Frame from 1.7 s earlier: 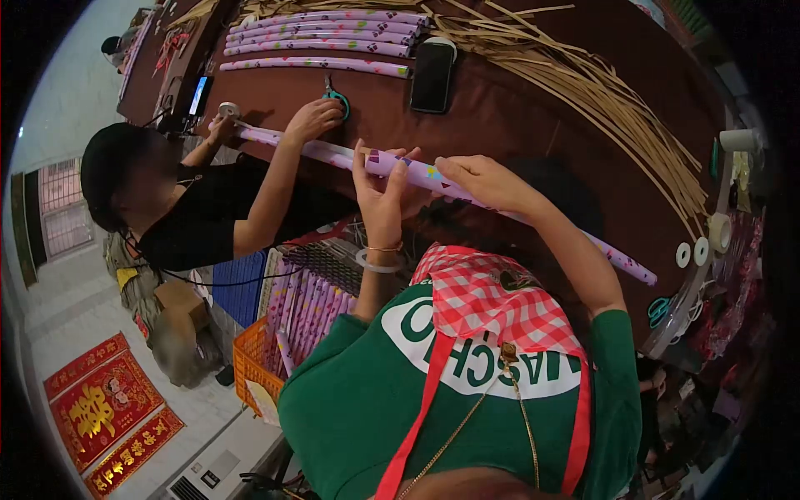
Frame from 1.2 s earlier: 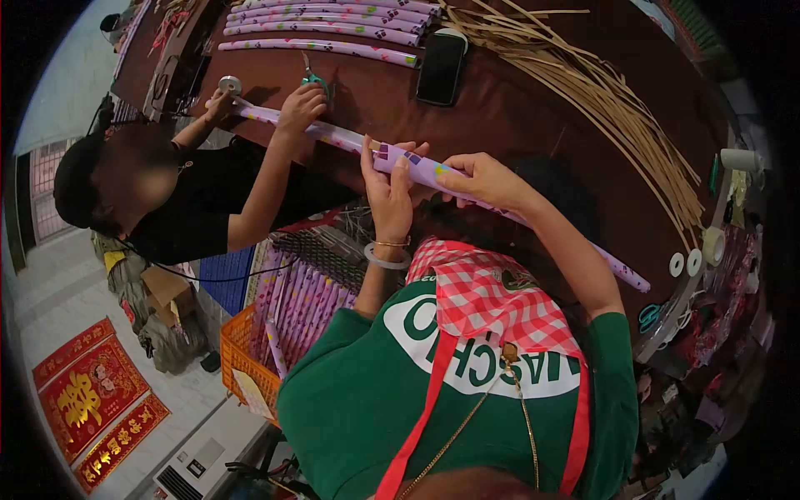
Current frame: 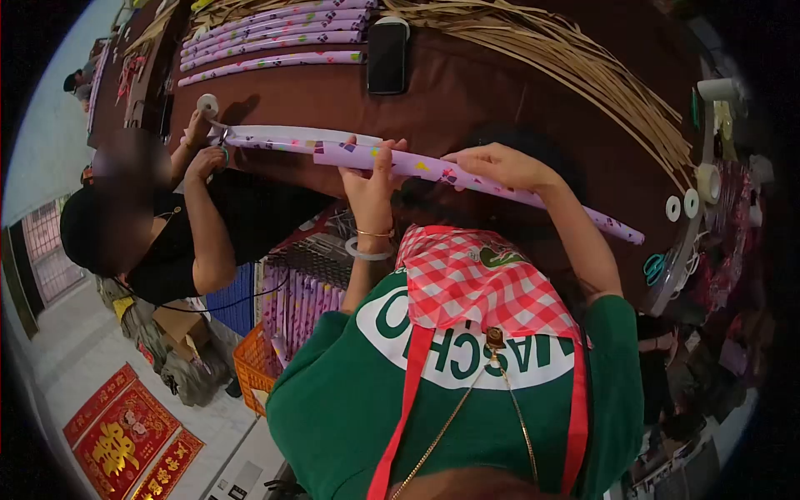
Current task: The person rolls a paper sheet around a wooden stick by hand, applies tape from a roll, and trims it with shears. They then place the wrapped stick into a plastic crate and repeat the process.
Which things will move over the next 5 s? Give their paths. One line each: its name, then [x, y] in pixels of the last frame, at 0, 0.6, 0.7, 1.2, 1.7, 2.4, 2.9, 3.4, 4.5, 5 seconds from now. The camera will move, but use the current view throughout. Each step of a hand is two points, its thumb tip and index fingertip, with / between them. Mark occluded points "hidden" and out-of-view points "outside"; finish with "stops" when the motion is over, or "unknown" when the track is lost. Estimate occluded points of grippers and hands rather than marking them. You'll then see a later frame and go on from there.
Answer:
purple patterned paper-wrapped stick: [462, 177] [465, 179] [465, 178] [459, 170] [476, 177] [494, 173] [497, 169] [521, 92] [581, 59] [563, 54]
left hand: [387, 149]/[359, 136] [375, 144]/[357, 137] [382, 142]/[368, 135] [463, 166]/[421, 138] [461, 165]/[422, 135] [463, 141]/[427, 116] [462, 134]/[430, 103] [464, 54]/[446, 35] [444, 194]/[442, 180] [410, 243]/[410, 233]
right hand: [460, 172]/[442, 164] [487, 200]/[459, 170] [491, 205]/[465, 179] [482, 162]/[467, 174] [536, 214]/[513, 186] [573, 196]/[565, 212] [581, 218]/[571, 202] [641, 194]/[638, 179] [648, 114]/[651, 107] [494, 483]/[499, 499]

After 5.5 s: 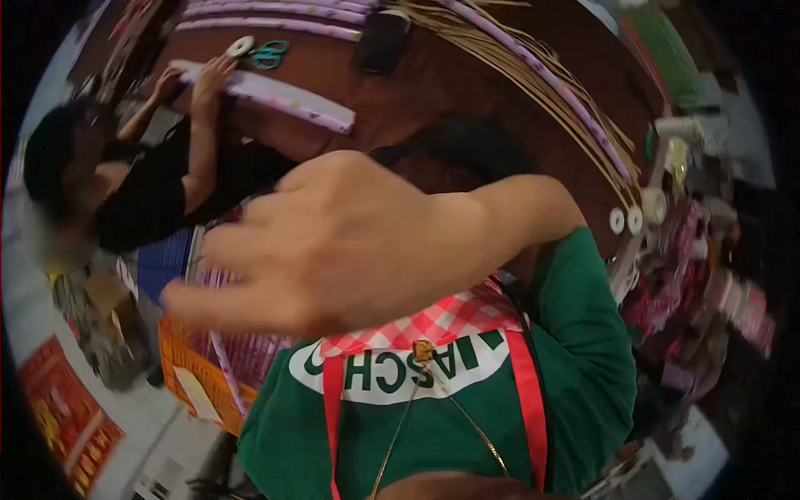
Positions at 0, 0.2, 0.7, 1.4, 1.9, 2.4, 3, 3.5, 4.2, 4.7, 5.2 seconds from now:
purple patterned paper-wrapped stick: [221, 354] [221, 354] [221, 354] [233, 361] [212, 309] [288, 168] [541, 75] [538, 94] [543, 100] [545, 99] [557, 83]
left hand: [365, 229]/[363, 224] [349, 254]/[346, 251] [275, 336]/[280, 331] [224, 384]/[222, 379] [189, 343]/[179, 332] [351, 183]/[339, 136] [530, 106]/[521, 95] [579, 111]/[573, 109] [534, 75]/[526, 70] [528, 66]/[529, 73] [524, 63]/[522, 69]
right hand: [254, 302]/[226, 291] [358, 230]/[329, 211] [372, 241]/[363, 231] [265, 259]/[243, 254] [279, 240]/[250, 186] [419, 191]/[414, 146] [591, 130]/[600, 119] [594, 145]/[601, 127] [605, 161]/[615, 146] [608, 167]/[619, 150] [617, 148]/[627, 136]

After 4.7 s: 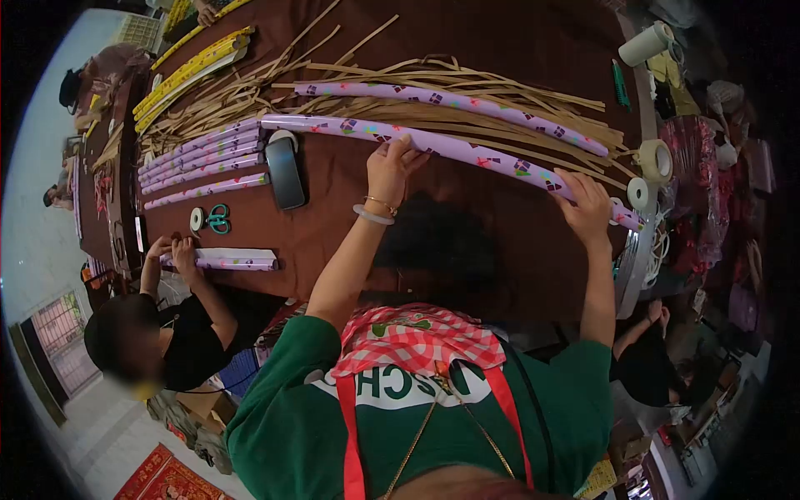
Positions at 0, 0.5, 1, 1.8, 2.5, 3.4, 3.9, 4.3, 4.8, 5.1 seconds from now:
purple patterned paper-wrapped stick: [450, 147] [455, 117] [449, 102] [433, 92] [419, 85] stops
purple patterned paper-wrapped stick with loose edge: hidden hidden hidden hidden hidden [407, 399] [363, 423] [277, 451] [242, 471] [223, 414]
left hand: [401, 136]/[410, 138] [394, 138]/[406, 132] [393, 182]/[398, 175] [359, 222]/[364, 212] [313, 384]/[312, 378] [397, 394]/[409, 393] [360, 426]/[360, 421] [277, 454]/[278, 445] [230, 481]/[248, 473] [209, 435]/[236, 426]
right hand: [557, 194]/[560, 169] [564, 156]/[569, 136] [509, 122]/[511, 93] [516, 112]/[513, 86] [355, 333]/[345, 332] [340, 351]/[337, 351] [349, 327]/[343, 328] [314, 308]/[305, 309] [253, 352]/[225, 350] [229, 294]/[229, 286]

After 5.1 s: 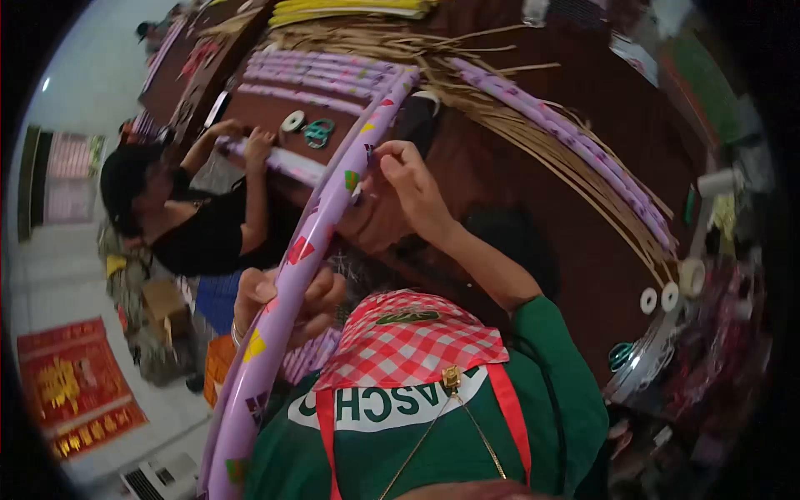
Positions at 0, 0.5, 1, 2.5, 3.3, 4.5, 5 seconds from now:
purple patterned paper-wrapped stick with loose edge: [300, 269] [523, 217] [578, 226] [567, 229] [550, 220] [557, 225] [566, 237]
left hand: [256, 287]/[301, 296] [423, 185]/[463, 217] [491, 272]/[513, 261] [508, 203]/[524, 198] [509, 203]/[524, 197] [482, 194]/[481, 179] [479, 196]/[481, 176]
right hand: [384, 161]/[377, 158] [539, 211]/[548, 201] [564, 235]/[580, 225] [593, 266]/[602, 259] [505, 252]/[513, 238] [578, 258]/[583, 249] [651, 288]/[654, 304]

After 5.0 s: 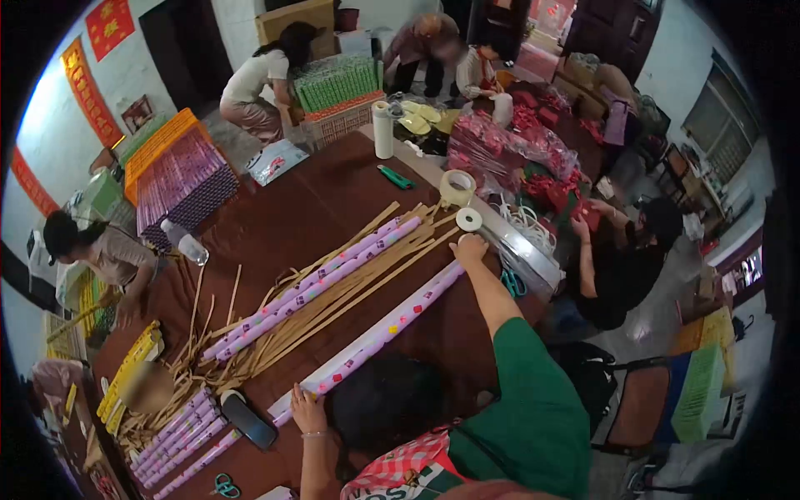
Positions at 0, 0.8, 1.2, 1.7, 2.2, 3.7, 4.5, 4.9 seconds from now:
purple patterned paper-wrapped stick with loose edge: [381, 334] [375, 332] [366, 341] [353, 355] stops
white tape roll: [465, 241] [451, 305] [423, 343] [359, 385] [327, 429] [332, 446] stops
left hand: [323, 399]/[306, 391] [320, 396]/[303, 388] [321, 395]/[301, 386] [320, 401]/[303, 390] [319, 442]/[317, 431] [335, 457]/[323, 450] [331, 453]/[323, 447] [327, 454]/[323, 445]
right hand: [453, 245]/[469, 241] [465, 299]/[456, 306] [439, 332]/[426, 340] [368, 370]/[358, 381] [338, 421]/[339, 416] [342, 437]/[335, 431] [350, 434]/[342, 433] [348, 450]/[337, 441]

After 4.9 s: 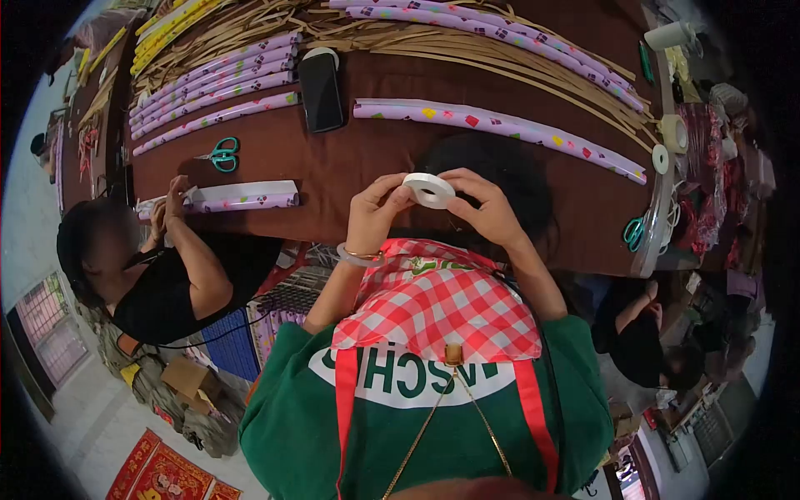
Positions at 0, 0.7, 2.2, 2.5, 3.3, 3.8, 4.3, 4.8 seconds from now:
purple patterned paper-wrapped stick with loose edge: [506, 126] [506, 126] [506, 126] [499, 123] [485, 130] stops
white tape roll: [429, 190] [435, 176] [461, 167] [452, 108] [437, 103] [429, 103] [426, 103] [437, 100]
left hand: [407, 192]/[411, 177] [408, 189]/[406, 181] [395, 158]/[393, 160] [377, 106]/[371, 106] [365, 94]/[359, 97] stops
right hand: [445, 208]/[438, 187] [434, 198]/[444, 182] [450, 169]/[458, 171] [440, 105]/[440, 108] [420, 99]/[436, 102] [415, 98]/[433, 103] [414, 98]/[433, 103] [415, 98]/[439, 102]

